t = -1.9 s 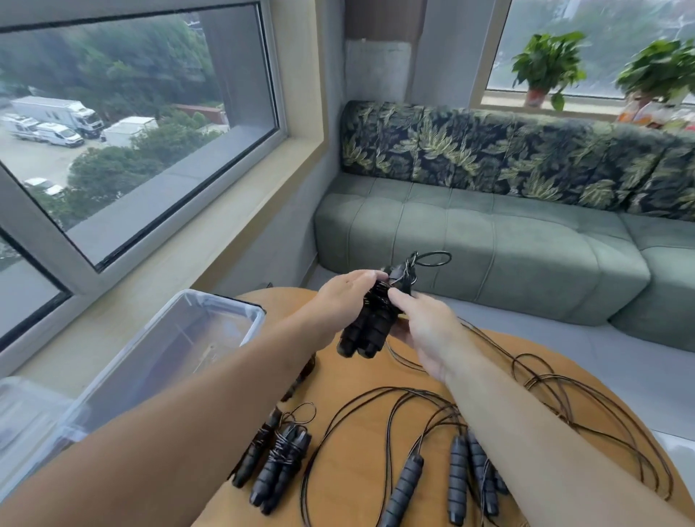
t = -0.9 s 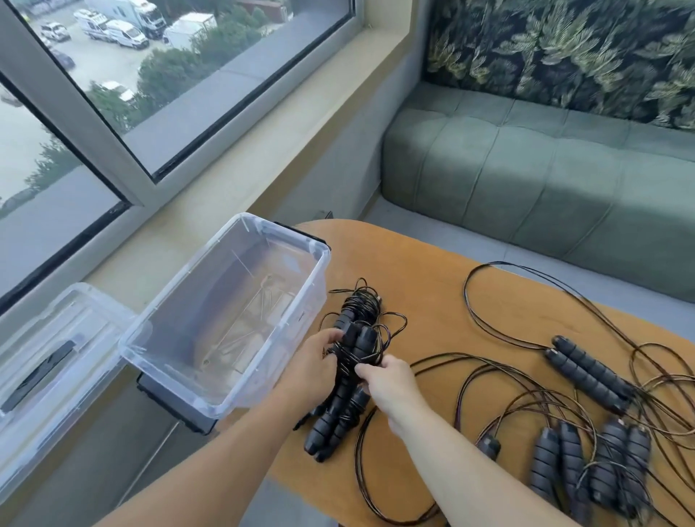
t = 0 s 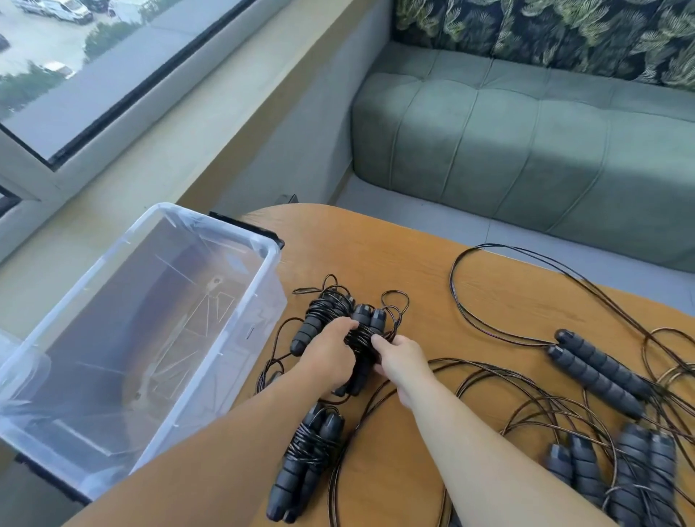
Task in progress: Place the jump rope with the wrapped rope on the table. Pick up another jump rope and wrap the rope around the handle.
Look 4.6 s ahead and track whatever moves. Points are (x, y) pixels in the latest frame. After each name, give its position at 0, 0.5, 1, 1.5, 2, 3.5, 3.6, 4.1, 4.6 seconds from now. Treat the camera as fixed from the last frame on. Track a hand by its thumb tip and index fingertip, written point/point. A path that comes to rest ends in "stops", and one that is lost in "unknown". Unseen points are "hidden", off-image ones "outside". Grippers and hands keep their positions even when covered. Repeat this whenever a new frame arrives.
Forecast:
black jump rope with foam handles: (599, 373) (599, 373) (599, 373) (599, 373) (599, 373) (599, 373) (599, 373) (591, 364) (614, 368)
left hand: (344, 342)/(356, 316) (347, 344)/(359, 310) (328, 360)/(348, 313) (328, 351)/(339, 315) (390, 346)/(381, 355) (476, 496)/(459, 475) (474, 501)/(451, 474) (523, 402)/(505, 381) (615, 384)/(614, 343)
right hand: (373, 336)/(372, 343) (373, 330)/(389, 336) (367, 340)/(373, 338) (371, 342)/(370, 345) (405, 348)/(395, 358) (582, 451)/(575, 449) (611, 410)/(609, 398) (597, 391)/(614, 362) (621, 390)/(621, 350)

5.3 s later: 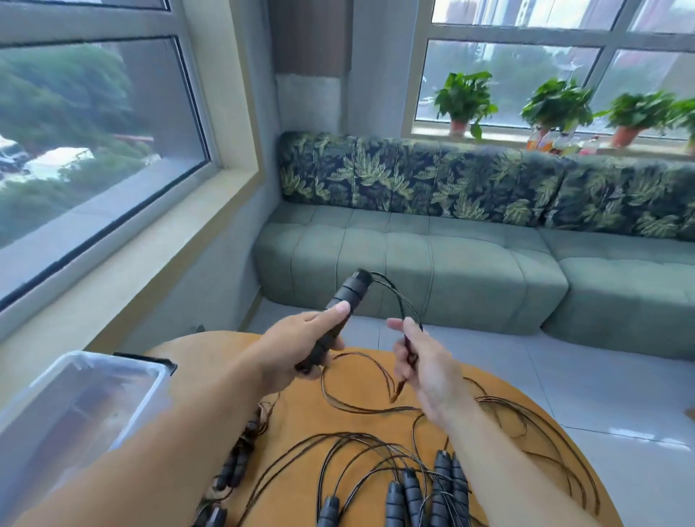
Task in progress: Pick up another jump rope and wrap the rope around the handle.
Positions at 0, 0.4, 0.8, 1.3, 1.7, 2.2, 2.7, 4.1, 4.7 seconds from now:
black jump rope with foam handles: (337, 317) (315, 299) (312, 334) (339, 382) (343, 403) (315, 327) (313, 389) (317, 346) (343, 394)
left hand: (348, 304)/(341, 330) (329, 283)/(325, 306) (314, 362)/(320, 322) (351, 394)/(339, 374) (356, 397)/(345, 390) (327, 320)/(308, 304) (324, 368)/(324, 354) (307, 370)/(319, 316) (335, 435)/(348, 379)
right hand: (409, 320)/(385, 327) (364, 326)/(343, 342) (320, 357)/(334, 376) (314, 364)/(326, 386) (310, 378)/(320, 378) (303, 357)/(293, 376) (302, 392)/(320, 388) (325, 382)/(336, 404) (334, 358)/(355, 345)

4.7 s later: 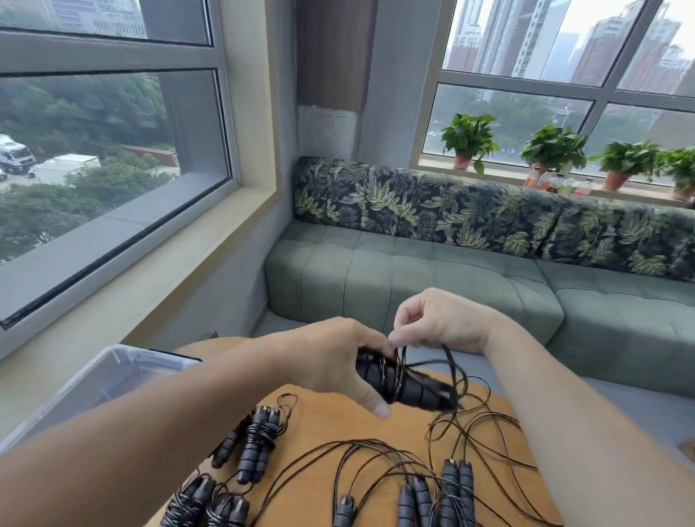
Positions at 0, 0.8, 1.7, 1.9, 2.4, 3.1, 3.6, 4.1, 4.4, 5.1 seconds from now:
black jump rope with foam handles: (391, 379) (347, 321) (369, 306) (368, 310) (360, 318) (395, 341) (364, 290) (364, 334) (372, 351) (380, 350)
left hand: (389, 408)/(396, 367) (355, 339)/(361, 301) (375, 320)/(367, 303) (369, 324)/(355, 303) (347, 341)/(362, 291) (364, 361)/(395, 311) (370, 309)/(364, 309) (366, 357)/(357, 317) (354, 357)/(377, 321) (401, 384)/(391, 355)
right hand: (386, 350)/(400, 341) (372, 347)/(385, 366) (362, 297)/(360, 300) (361, 321)/(359, 315) (353, 355)/(351, 372) (390, 315)/(390, 317) (376, 320)/(362, 347) (391, 355)/(407, 367) (398, 367)/(407, 372) (381, 339)/(380, 345)

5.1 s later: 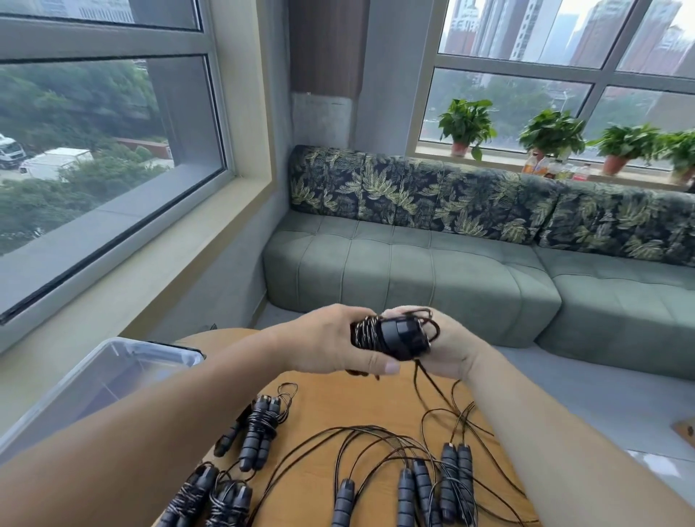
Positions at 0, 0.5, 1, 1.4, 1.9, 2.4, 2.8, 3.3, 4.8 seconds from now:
black jump rope with foam handles: (378, 336) (362, 308) (367, 337) (372, 362) (380, 360) (373, 340) (363, 314) (360, 339) (365, 342)
left hand: (399, 369)/(389, 341) (377, 332)/(363, 298) (384, 352)/(363, 316) (389, 382)/(378, 340) (406, 385)/(403, 334) (398, 363)/(379, 321) (381, 325)/(366, 303) (381, 363)/(368, 314) (370, 359)/(347, 329)
right hand: (378, 326)/(378, 331) (371, 338)/(365, 356) (391, 360)/(405, 362) (384, 352)/(390, 346) (390, 322)/(385, 323) (400, 325)/(387, 317) (397, 319)/(388, 335) (402, 308)/(390, 320) (385, 341)/(386, 328)

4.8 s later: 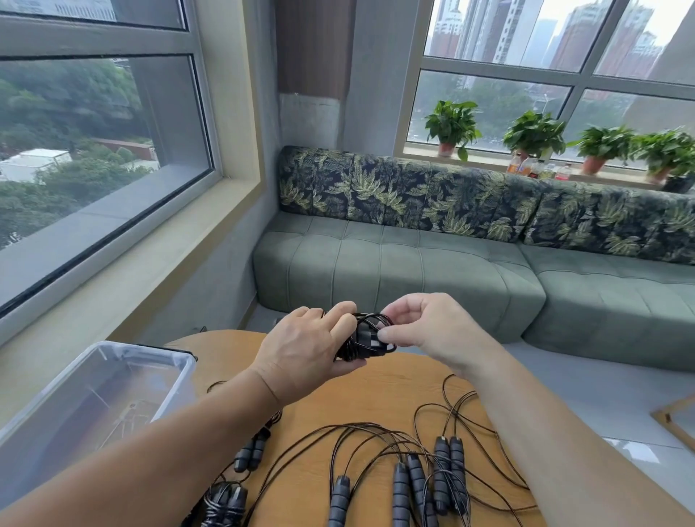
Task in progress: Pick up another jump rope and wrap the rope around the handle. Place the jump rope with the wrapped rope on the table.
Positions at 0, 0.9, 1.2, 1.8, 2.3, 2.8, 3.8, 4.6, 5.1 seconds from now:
black jump rope with foam handles: (359, 337) (361, 317) (350, 312) (357, 318) (363, 342) (308, 392) (232, 411) (225, 414) (225, 414)
left hand: (364, 354)/(342, 325) (361, 340)/(343, 314) (360, 315)/(338, 289) (363, 332)/(351, 292) (340, 341)/(348, 317) (284, 405)/(294, 380) (211, 417)/(225, 400) (264, 394)/(260, 409) (335, 486)/(327, 495)
right hand: (379, 335)/(380, 323) (386, 302)/(388, 316) (370, 312)/(372, 315) (363, 314)/(356, 316) (372, 340)/(369, 329) (320, 395)/(313, 380) (233, 413)/(248, 399) (272, 402)/(263, 416) (387, 477)/(380, 481)

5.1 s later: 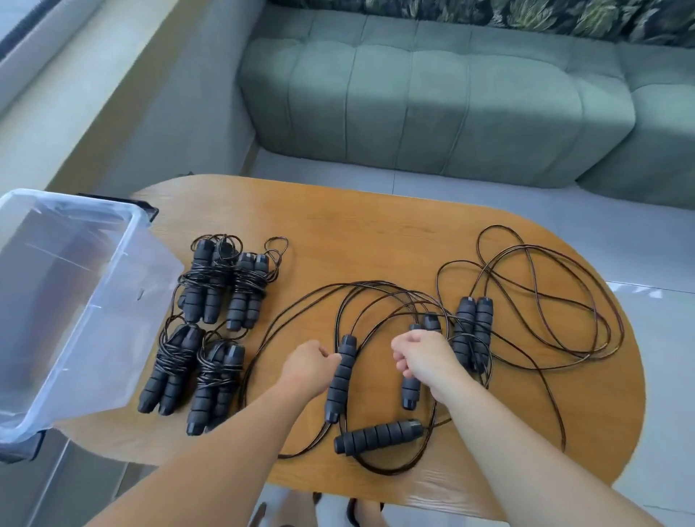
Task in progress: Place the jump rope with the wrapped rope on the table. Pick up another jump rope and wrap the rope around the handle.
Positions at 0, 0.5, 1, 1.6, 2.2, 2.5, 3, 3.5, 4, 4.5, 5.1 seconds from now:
black jump rope with foam handles: (340, 380) (340, 380) (345, 355) (338, 349) (371, 361) (393, 339) (437, 288) (425, 210) (268, 112) (209, 59) (233, 61)
left hand: (337, 350)/(329, 357) (357, 370)/(330, 350) (346, 351)/(338, 347) (340, 341)/(345, 346) (359, 329)/(361, 340) (405, 316)/(402, 317) (419, 324)/(410, 267) (414, 224)/(397, 174) (334, 176)/(278, 176) (270, 88)/(262, 155) (301, 134)/(294, 38)
right hand: (398, 345)/(389, 348) (419, 366)/(414, 379) (398, 361)/(410, 363) (403, 432)/(388, 421) (408, 377)/(395, 354) (404, 342)/(393, 291) (426, 288)/(424, 243) (394, 271)/(379, 147) (325, 225)/(317, 77) (408, 97)/(366, 128) (303, 200)/(312, 220)

